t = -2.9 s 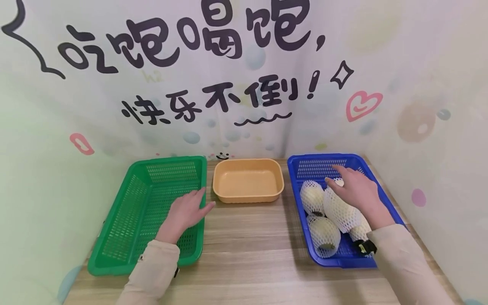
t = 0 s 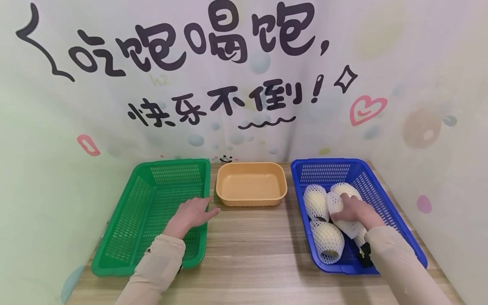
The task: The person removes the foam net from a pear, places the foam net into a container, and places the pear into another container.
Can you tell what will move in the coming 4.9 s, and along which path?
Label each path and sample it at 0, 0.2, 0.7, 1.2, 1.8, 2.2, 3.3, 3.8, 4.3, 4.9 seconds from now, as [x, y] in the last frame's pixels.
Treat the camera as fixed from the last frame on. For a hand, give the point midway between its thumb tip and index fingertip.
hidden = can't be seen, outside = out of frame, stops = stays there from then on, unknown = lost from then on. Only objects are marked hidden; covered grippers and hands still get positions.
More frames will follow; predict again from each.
pale yellow pear: [343, 213] [345, 209] [335, 189] [322, 182] [304, 180] [287, 185] [265, 199] [258, 203] [255, 208] [252, 214]
white foam net: [344, 215] [346, 212] [338, 193] [325, 186] [306, 184] [289, 188] [267, 201] [260, 204] [258, 210] [254, 216]
right hand: [337, 206] [338, 200] [329, 183] [317, 176] [298, 176] [281, 182] [260, 197] [255, 202] [252, 208] [249, 214]

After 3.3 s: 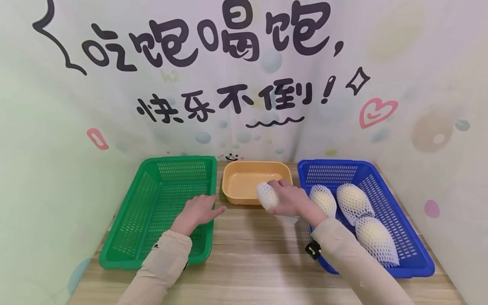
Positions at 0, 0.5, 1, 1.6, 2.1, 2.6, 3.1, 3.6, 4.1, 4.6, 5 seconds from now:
pale yellow pear: [273, 198] [266, 202] [263, 208] [259, 213] [258, 219] [258, 219] [258, 221] [259, 221] [262, 222] stops
white foam net: [275, 201] [268, 204] [265, 209] [261, 215] [260, 221] [260, 221] [261, 222] [261, 222] [264, 222] stops
right hand: [268, 196] [262, 201] [258, 207] [255, 213] [255, 217] [255, 220] [257, 221] [263, 218] [266, 219] stops

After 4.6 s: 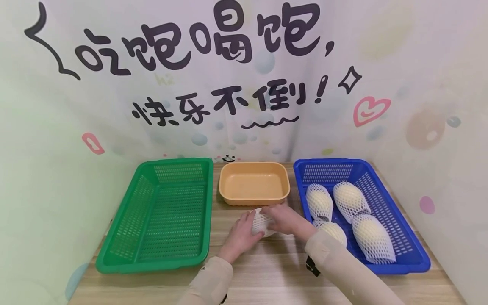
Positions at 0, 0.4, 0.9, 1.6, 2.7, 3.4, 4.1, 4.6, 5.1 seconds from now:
pale yellow pear: [261, 223] [261, 224] [262, 225] [261, 225] [261, 226] [260, 227] [257, 229] stops
left hand: [258, 220] [259, 221] [259, 220] [246, 223] [253, 226] stops
right hand: [264, 221] [265, 220] [266, 222] [269, 221] [264, 223] [273, 225] [266, 227] [275, 217] [277, 205]

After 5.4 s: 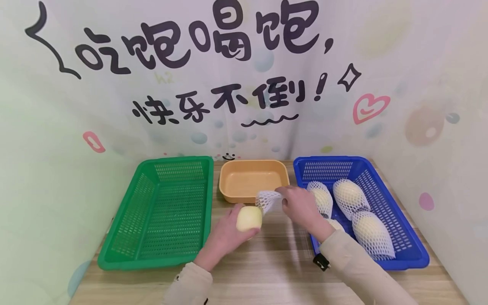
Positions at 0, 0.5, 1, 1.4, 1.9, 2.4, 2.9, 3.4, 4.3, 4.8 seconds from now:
pale yellow pear: [249, 219] [219, 193] [198, 180] [192, 176] [189, 177] [189, 180] [186, 191] [187, 199] [189, 206] [189, 207]
white foam net: [269, 201] [271, 179] [269, 167] [265, 159] [266, 156] [266, 157] [264, 162] [261, 169] [259, 182] [258, 184]
left hand: [250, 217] [225, 189] [206, 177] [200, 174] [194, 176] [192, 179] [191, 189] [191, 198] [191, 208] [190, 208]
right hand: [281, 194] [283, 174] [281, 163] [277, 156] [277, 154] [276, 156] [273, 162] [270, 170] [265, 181] [265, 185]

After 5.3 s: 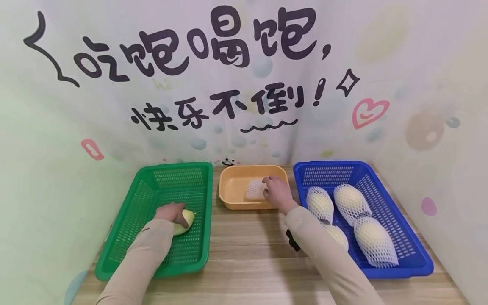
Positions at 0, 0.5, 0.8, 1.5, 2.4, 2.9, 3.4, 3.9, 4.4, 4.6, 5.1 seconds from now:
pale yellow pear: [183, 220] [168, 227] stops
left hand: [185, 216] [191, 201] [202, 186] [217, 186] [219, 194] [218, 198] stops
right hand: [263, 186] [268, 174] [272, 168] [293, 161] [312, 183] [319, 214] [320, 229] [320, 237] stops

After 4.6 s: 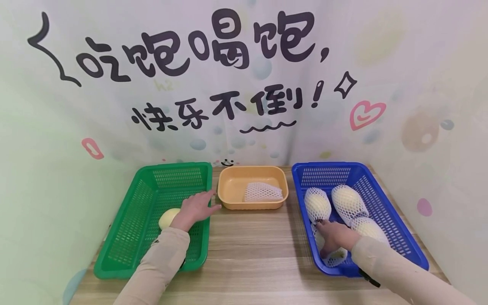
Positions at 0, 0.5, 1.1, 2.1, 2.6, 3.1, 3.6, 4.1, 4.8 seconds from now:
pear in white foam net: [330, 245] [330, 242] [330, 230] [303, 214] [278, 215] [264, 221] [255, 225] [254, 229] [254, 231]
right hand: [318, 241] [318, 237] [318, 226] [291, 208] [269, 210] [257, 217] [249, 222] [246, 227] [247, 230]

